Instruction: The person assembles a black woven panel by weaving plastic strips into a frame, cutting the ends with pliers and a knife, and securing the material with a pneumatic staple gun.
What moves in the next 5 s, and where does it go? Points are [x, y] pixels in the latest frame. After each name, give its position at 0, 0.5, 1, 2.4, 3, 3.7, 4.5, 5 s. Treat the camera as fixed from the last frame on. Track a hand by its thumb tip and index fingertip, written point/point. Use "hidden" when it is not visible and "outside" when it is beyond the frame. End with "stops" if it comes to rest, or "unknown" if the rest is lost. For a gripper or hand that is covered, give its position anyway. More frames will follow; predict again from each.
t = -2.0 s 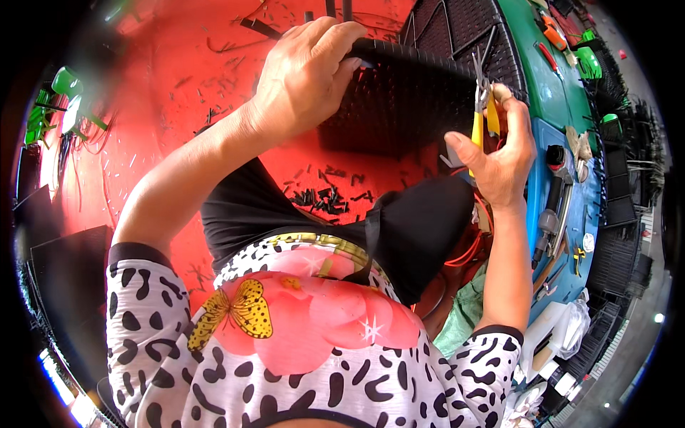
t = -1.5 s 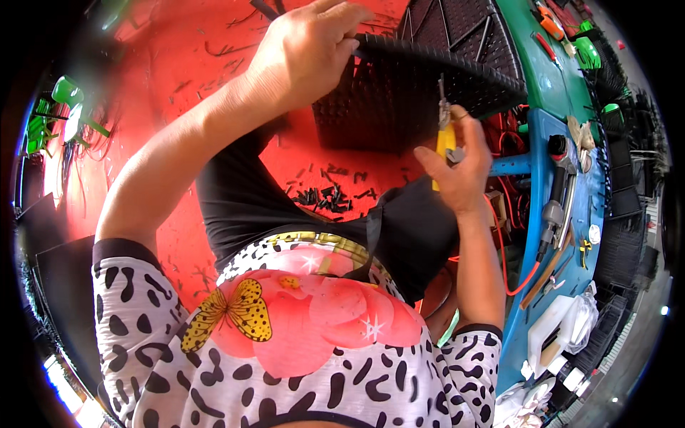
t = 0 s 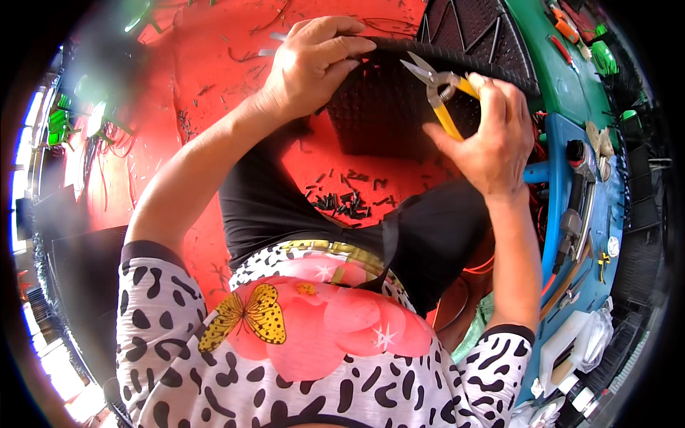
black woven panel: [407, 102] [384, 96] [383, 90] [411, 91] [407, 85] [410, 96] [410, 97] [379, 99]
yellow-handled cutting pliers: [441, 88] [416, 66] [402, 59] [477, 34] [477, 38] [514, 50] [552, 165] [554, 273]
left hand: [349, 58]/[369, 42] [352, 69]/[368, 57] [352, 74]/[369, 59] [381, 67]/[374, 49] [369, 66]/[373, 50] [358, 56]/[366, 49] [351, 66]/[363, 45] [366, 63]/[379, 39]
right hand: [441, 119]/[471, 78] [442, 86]/[453, 61] [446, 60]/[440, 48] [465, 60]/[486, 30] [469, 65]/[488, 32] [505, 59]/[512, 33] [556, 185]/[570, 164] [383, 33]/[380, 30]

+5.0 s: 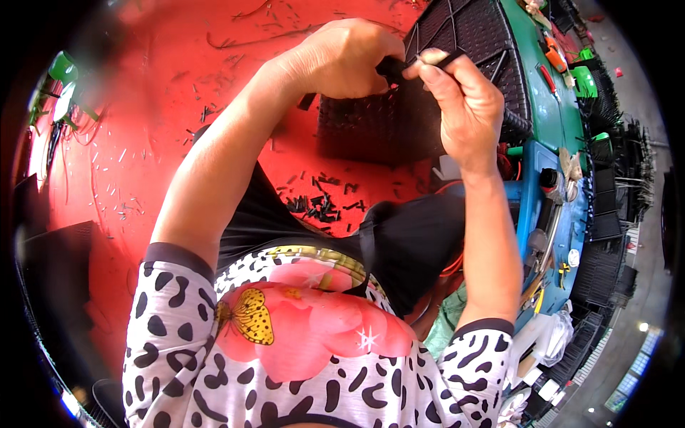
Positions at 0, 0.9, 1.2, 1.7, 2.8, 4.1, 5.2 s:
black woven panel: [387, 120] [416, 124] [424, 119] stops
left hand: [382, 82]/[398, 59] [395, 93]/[399, 74] [389, 90]/[395, 69] [395, 92]/[402, 68] [388, 83]/[409, 65] [385, 82]/[409, 71] [389, 86]/[414, 76]
right hand: [422, 64]/[417, 58] [443, 11]/[438, 37] [414, 4]/[426, 27] [399, 32]/[414, 45] [410, 61]/[389, 32] [413, 84]/[400, 82] [415, 96]/[390, 58]

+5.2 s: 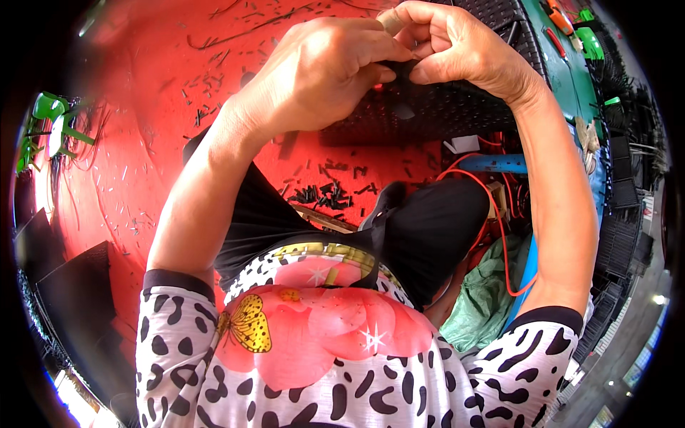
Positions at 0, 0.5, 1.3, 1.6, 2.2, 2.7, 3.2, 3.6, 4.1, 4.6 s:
black woven panel: [420, 105] [414, 107] [415, 112] [414, 112] [416, 117] [435, 118] [438, 123] [443, 125] [436, 122] [439, 121]
left hand: [377, 70]/[405, 55] [375, 67]/[406, 53] [371, 76]/[397, 58] [361, 71]/[389, 56] [380, 83]/[402, 63] [382, 71]/[401, 69] [386, 68]/[404, 65] [391, 60]/[410, 59] [381, 68]/[398, 68] [385, 77]/[404, 69]
right hand: [409, 79]/[374, 37] [422, 57]/[392, 37] [401, 92]/[386, 49] [399, 87]/[378, 47] [403, 85]/[378, 43] [400, 80]/[377, 44] [398, 76]/[384, 49] [405, 76]/[385, 55] [398, 71]/[373, 47] [400, 74]/[379, 49]

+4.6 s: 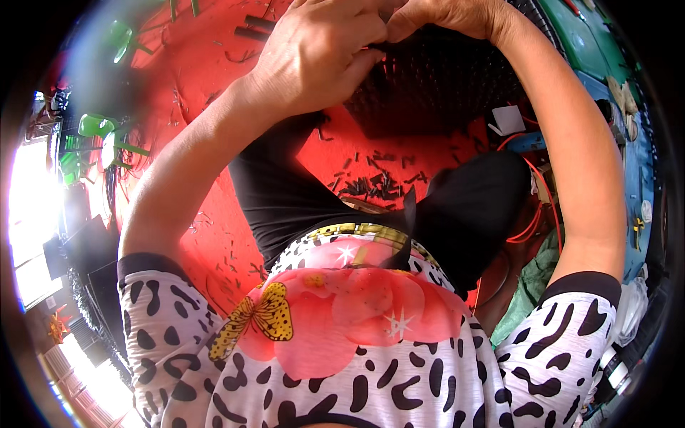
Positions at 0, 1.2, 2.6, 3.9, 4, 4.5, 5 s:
black woven panel: [433, 77] [418, 90] [420, 78] [452, 72] [447, 73] [400, 79] [388, 79]
pneumatic staple gun: hidden [607, 150] [607, 150] [608, 144] [611, 142] [472, 135] [438, 137]
left hand: [366, 46]/[375, 34] [363, 8]/[361, 7] [377, 33]/[375, 17] [400, 18]/[382, 13] [397, 20]/[378, 14] [382, 21]/[362, 12] [385, 22]/[369, 17]
right hand: [386, 43]/[364, 27] [384, 22]/[392, 8] [405, 8]/outside [596, 156]/[611, 149] [597, 158]/[613, 150] [499, 182]/[501, 111] [477, 157]/[455, 112]

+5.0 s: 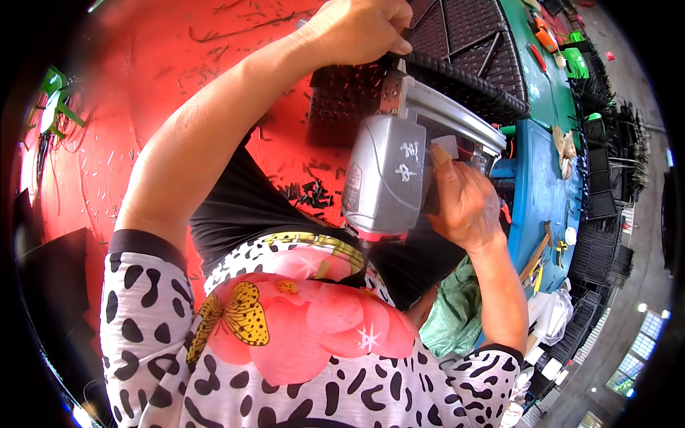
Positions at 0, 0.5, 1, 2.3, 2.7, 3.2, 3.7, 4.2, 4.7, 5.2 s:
black woven panel: [380, 98] [379, 97] [380, 95] [414, 106] [405, 105] [433, 108] [408, 101] [400, 96] [398, 96] [425, 98]
yellow-handled cutting pliers: [537, 278] [537, 278] [537, 278] [537, 278] [541, 277] [562, 272] [479, 99] [446, 69] [444, 64] [515, 151]
pneumatic staple gun: [412, 160] [407, 160] [408, 157] [542, 177] stops
left hand: [398, 47]/[386, 38] [397, 46]/[381, 35] [396, 43]/[377, 32] [348, 46]/[351, 37] [324, 37]/[334, 22] [366, 62]/[390, 40] [348, 71]/[397, 61] [358, 85]/[403, 68] [357, 87]/[401, 68] [368, 70]/[390, 43]
right hand: [439, 182]/[433, 142] [437, 189]/[433, 137] [437, 187]/[433, 140] [525, 170]/[549, 177] [543, 249]/[551, 261] [555, 261]/[561, 266] [473, 120]/[497, 88] [459, 92]/[475, 72] [459, 88]/[475, 68] [486, 169]/[521, 148]

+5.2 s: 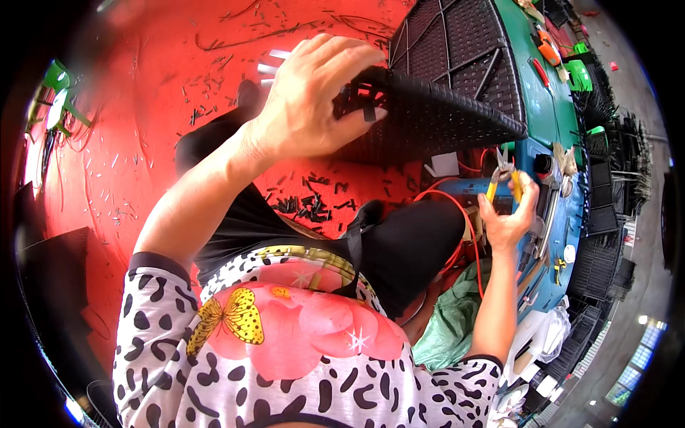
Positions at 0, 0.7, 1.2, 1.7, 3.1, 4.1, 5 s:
black woven panel: [412, 121] [408, 122] [421, 132] [420, 132] [423, 134] [421, 136] [414, 139]
yellow-handled cutting pliers: [503, 175] [449, 213] [439, 200] [439, 201] [437, 199] [434, 197] [525, 251]
left hand: [355, 92]/[377, 65] [351, 71]/[359, 60] [383, 101]/[388, 77] [370, 91]/[385, 73] [380, 101]/[391, 77] [387, 102]/[399, 77] [349, 100]/[369, 60]
right hand: [480, 189]/[516, 168] [428, 224]/[457, 208] [421, 216]/[451, 199] [421, 215]/[451, 199] [420, 214]/[450, 197] [418, 212]/[448, 193] [510, 242]/[534, 241]

